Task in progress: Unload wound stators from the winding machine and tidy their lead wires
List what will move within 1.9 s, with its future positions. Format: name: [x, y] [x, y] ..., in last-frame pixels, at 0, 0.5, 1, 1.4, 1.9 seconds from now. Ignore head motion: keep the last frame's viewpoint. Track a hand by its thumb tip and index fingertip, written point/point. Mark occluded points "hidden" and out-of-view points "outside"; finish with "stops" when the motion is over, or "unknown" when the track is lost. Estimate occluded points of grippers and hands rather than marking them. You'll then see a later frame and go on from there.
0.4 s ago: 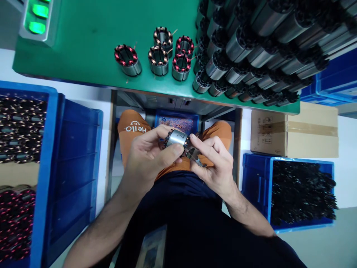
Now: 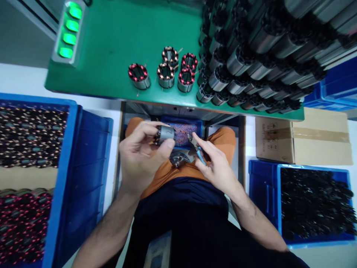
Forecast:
copper-wound stator: [165, 136] [137, 94] [113, 57] [113, 51] [125, 60]
blue-handled wire cutters: [197, 150] [244, 168] [331, 144] outside outside
right hand: [196, 160]/[195, 133] [244, 178]/[240, 151] [317, 138]/[321, 129] [200, 70]/[171, 86] [179, 72]/[167, 79]

